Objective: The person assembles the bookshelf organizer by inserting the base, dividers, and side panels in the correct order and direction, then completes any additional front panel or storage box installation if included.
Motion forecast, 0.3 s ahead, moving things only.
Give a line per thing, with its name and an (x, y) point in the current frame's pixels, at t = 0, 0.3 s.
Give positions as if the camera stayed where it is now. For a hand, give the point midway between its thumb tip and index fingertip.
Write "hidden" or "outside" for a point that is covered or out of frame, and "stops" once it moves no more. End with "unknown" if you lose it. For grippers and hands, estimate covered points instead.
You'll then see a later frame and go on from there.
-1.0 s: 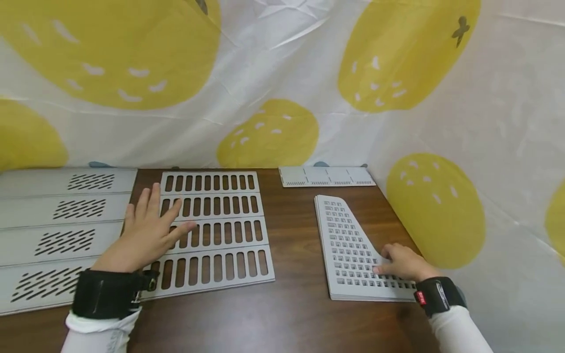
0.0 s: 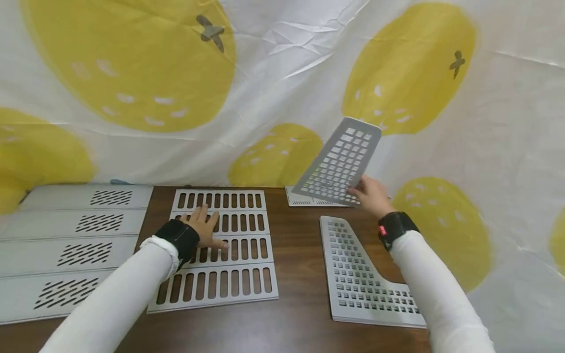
gray L-shaped lattice divider: (337, 172) (302, 167)
right hand: (337, 186) (314, 173)

